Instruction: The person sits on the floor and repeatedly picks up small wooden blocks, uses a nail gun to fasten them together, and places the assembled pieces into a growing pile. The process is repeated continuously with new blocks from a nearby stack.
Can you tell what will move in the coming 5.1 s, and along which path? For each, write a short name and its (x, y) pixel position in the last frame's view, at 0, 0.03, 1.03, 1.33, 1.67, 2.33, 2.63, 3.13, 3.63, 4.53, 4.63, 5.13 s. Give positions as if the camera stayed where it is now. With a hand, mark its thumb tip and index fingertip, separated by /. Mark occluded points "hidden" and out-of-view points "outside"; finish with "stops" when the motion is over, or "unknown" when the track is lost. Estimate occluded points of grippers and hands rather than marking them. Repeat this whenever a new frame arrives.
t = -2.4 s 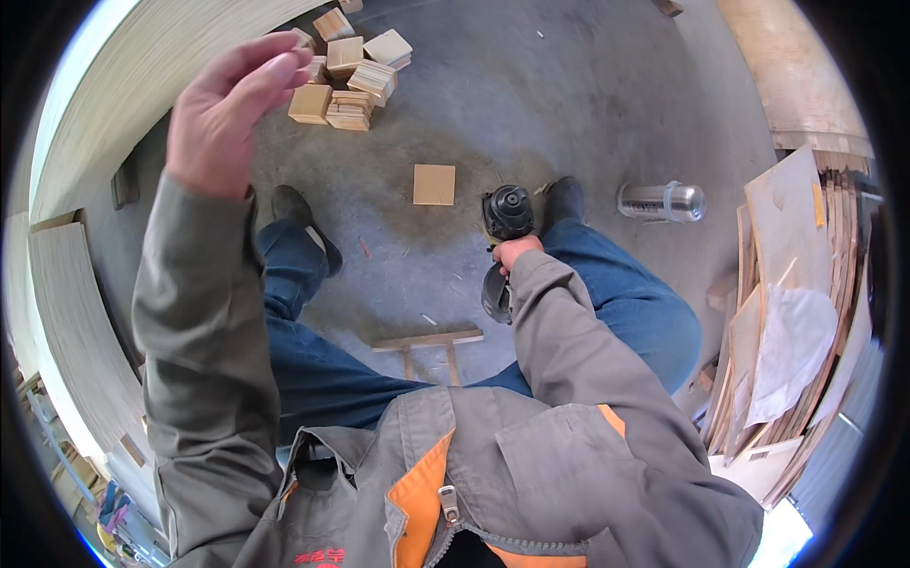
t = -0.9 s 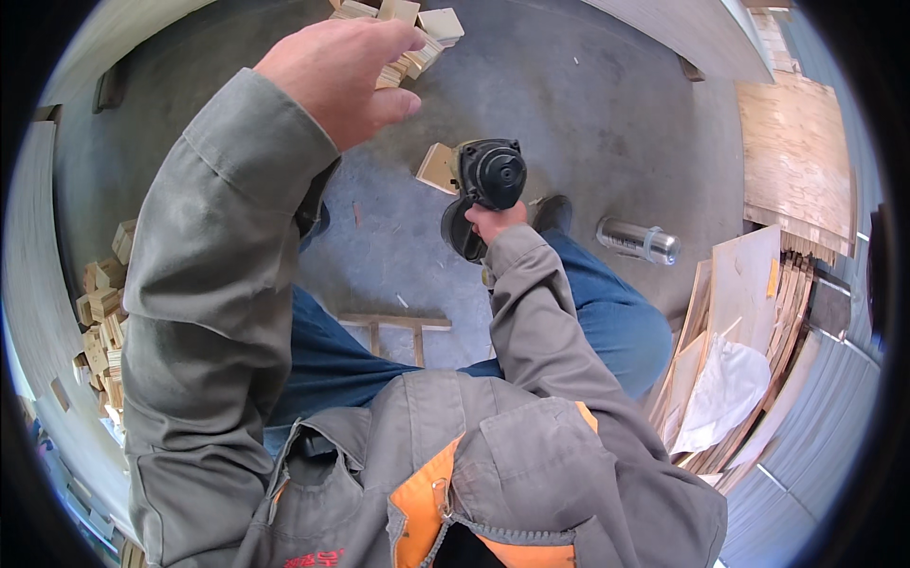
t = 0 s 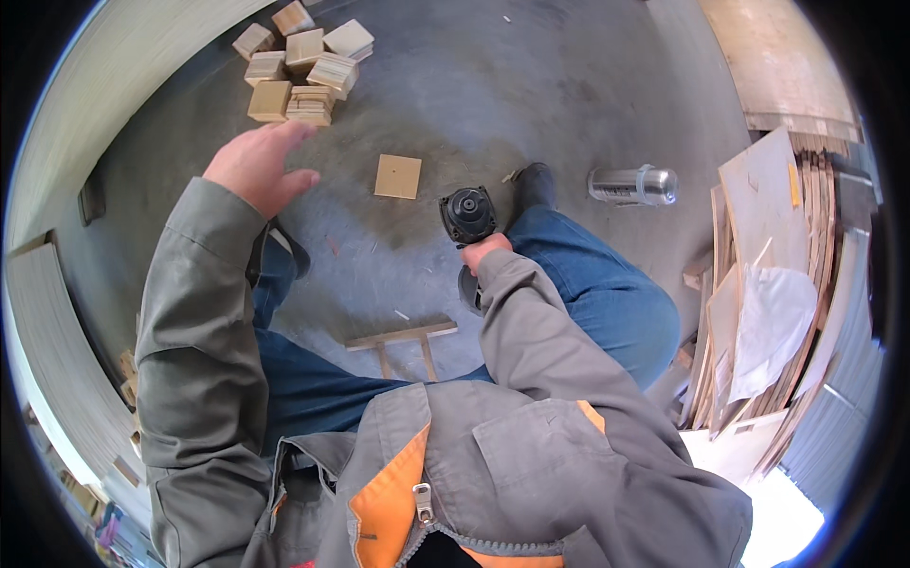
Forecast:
black and yellow nail gun: (468, 217) (469, 216) (471, 229) (470, 230) (474, 225) (480, 207) (490, 209) (493, 214) (485, 215) (464, 220) (463, 224) (470, 229)
square layered plywood block: (398, 176) (398, 176) (400, 176) (396, 177) (378, 175) (139, 188) (217, 318) (219, 309) hidden hidden hidden hidden
left hand: (304, 176)/(307, 131) (304, 179)/(308, 133) (412, 202)/(386, 153) (408, 198)/(389, 153) (385, 192)/(368, 145) (146, 209)/(109, 166) (233, 320)/(199, 300) (228, 319)/(210, 309) (209, 269)/(194, 256) (296, 121)/(308, 79) (301, 126)/(312, 83) (310, 116)/(313, 95)

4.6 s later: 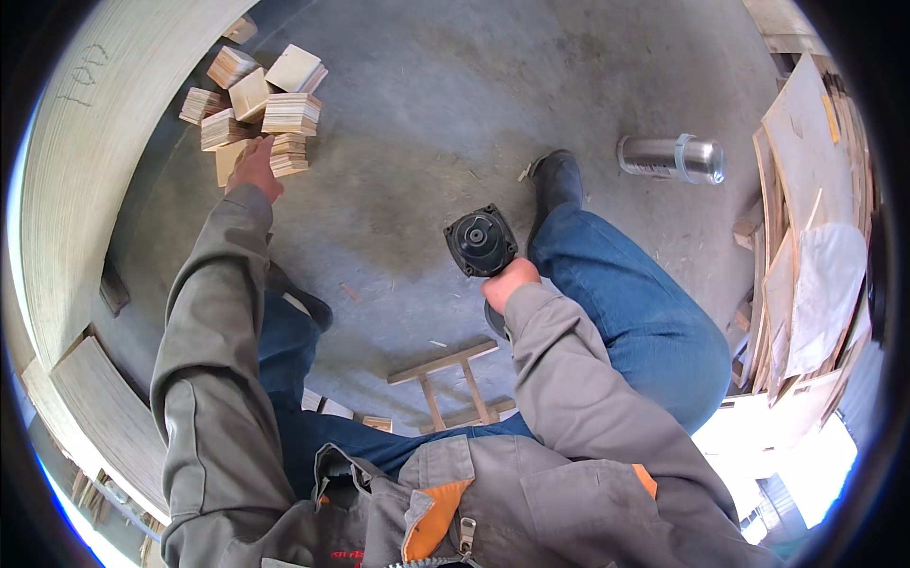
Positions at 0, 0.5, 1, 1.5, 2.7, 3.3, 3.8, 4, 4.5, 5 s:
black and yellow nail gun: (481, 243) (490, 246) (485, 240) (495, 239) (490, 220) (494, 226) (459, 192) (439, 187) (503, 217) (500, 219)
square layered plywood block: (287, 155) (287, 156) (322, 188) (376, 181) (407, 179) stops
left hand: (274, 185)/(268, 136) (280, 171)/(275, 146) (328, 184)/(302, 160) (373, 204)/(350, 173) (208, 317)/(171, 243) (184, 323)/(142, 273) (198, 330)/(155, 283) (208, 340)/(167, 293) (216, 333)/(178, 287) (306, 273)/(283, 240)
right hand: (492, 283)/(497, 271) (495, 287)/(498, 273) (493, 282)/(498, 271) (498, 283)/(498, 277) (491, 264)/(498, 270) (494, 273)/(500, 271) (453, 243)/(453, 231) (445, 236)/(450, 233) (499, 265)/(504, 265) (496, 270)/(501, 273)

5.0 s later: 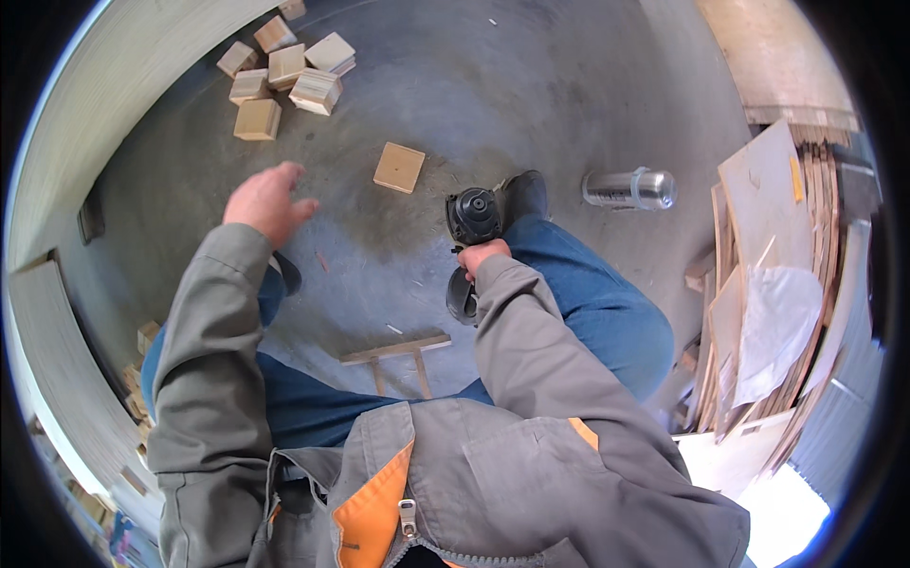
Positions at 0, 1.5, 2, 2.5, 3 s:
square layered plywood block: (400, 168) (372, 162) (363, 157) (358, 174) (363, 171)
left hand: (309, 205)/(296, 174) (388, 182)/(354, 158) (371, 166)/(342, 145) (365, 190)/(363, 197) (339, 175)/(334, 175)

